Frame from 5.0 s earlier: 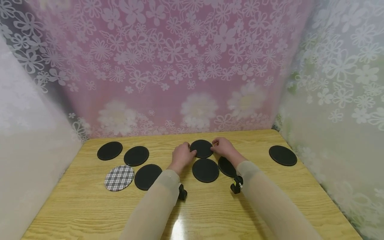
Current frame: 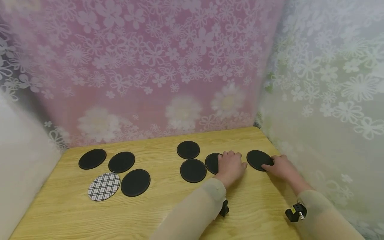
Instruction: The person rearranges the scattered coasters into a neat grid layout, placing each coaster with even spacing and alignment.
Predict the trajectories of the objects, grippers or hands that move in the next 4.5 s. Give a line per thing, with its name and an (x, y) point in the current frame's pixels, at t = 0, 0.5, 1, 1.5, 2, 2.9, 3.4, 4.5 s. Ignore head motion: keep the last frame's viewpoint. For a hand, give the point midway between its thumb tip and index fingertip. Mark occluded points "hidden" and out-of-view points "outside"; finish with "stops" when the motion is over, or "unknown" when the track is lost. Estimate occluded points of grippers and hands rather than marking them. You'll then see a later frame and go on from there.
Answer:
round black coaster: (260, 161) (260, 168) (259, 169) (260, 169) (259, 165) (244, 155) (234, 150) (214, 144)
left hand: (248, 161) (250, 170) (250, 170) (251, 170) (251, 165) (237, 153) (228, 150) (207, 146)
right hand: (271, 163) (272, 169) (272, 170) (276, 165) (276, 160) (259, 151) (249, 147) (227, 141)

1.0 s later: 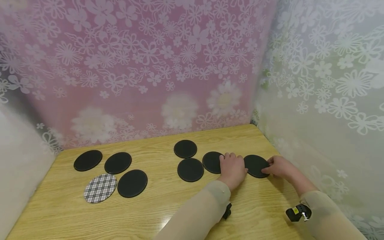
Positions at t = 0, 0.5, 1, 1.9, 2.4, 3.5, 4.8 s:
round black coaster: (256, 166) (257, 166) (256, 162) (241, 152) (231, 148) (211, 143) (208, 141)
left hand: (247, 167) (248, 168) (248, 163) (234, 151) (225, 148) (204, 145) (202, 144)
right hand: (269, 167) (272, 162) (272, 157) (256, 148) (245, 145) (224, 139) (221, 137)

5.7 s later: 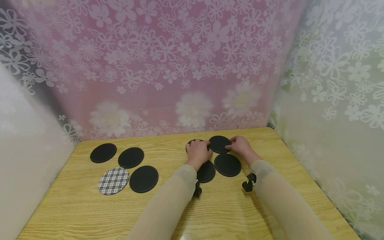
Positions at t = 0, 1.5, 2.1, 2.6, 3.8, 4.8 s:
left hand: (215, 146) (216, 147) (213, 145) (197, 147) (149, 162) (138, 176)
right hand: (232, 143) (232, 145) (230, 143) (215, 146) (172, 159) (161, 175)

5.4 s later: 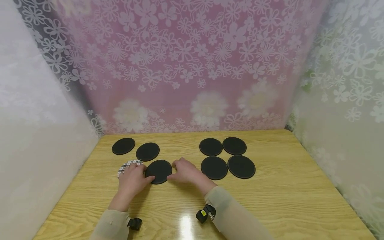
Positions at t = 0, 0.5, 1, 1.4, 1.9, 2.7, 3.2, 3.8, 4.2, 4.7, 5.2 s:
round black coaster: (158, 172) (158, 172) (160, 171) (162, 169) (172, 159) (187, 161) (188, 164) stops
left hand: (155, 173) (154, 175) (155, 176) (158, 171) (167, 161) (182, 162) (183, 165) stops
right hand: (174, 172) (174, 171) (176, 169) (178, 165) (187, 155) (202, 157) (203, 161) stops

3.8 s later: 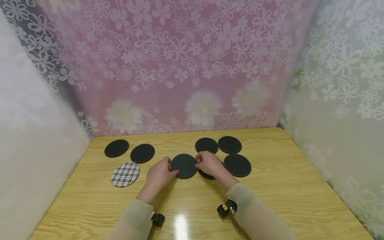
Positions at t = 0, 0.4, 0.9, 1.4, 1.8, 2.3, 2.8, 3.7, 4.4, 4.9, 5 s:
left hand: (179, 167) (179, 168) (179, 168) (179, 168) (179, 168) (179, 168) (177, 162) (155, 150) (141, 148) stops
right hand: (199, 163) (199, 163) (199, 164) (199, 163) (199, 163) (199, 162) (199, 156) (181, 148) (170, 147) (162, 148) (162, 148)

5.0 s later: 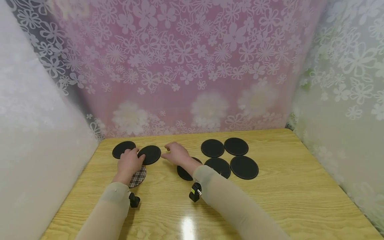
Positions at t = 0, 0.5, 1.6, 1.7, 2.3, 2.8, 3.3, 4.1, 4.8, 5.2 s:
round black coaster: (149, 155) (149, 155) (150, 154) (150, 154) (151, 152) (152, 152) (152, 149) (158, 146) (166, 146) (170, 146)
left hand: (145, 152) (145, 153) (146, 157) (147, 157) (147, 153) (148, 153) (148, 151) (154, 148) (162, 149) (167, 149)
right hand: (167, 150) (166, 151) (164, 157) (164, 157) (164, 157) (165, 157) (166, 150) (173, 144) (181, 143) (185, 143)

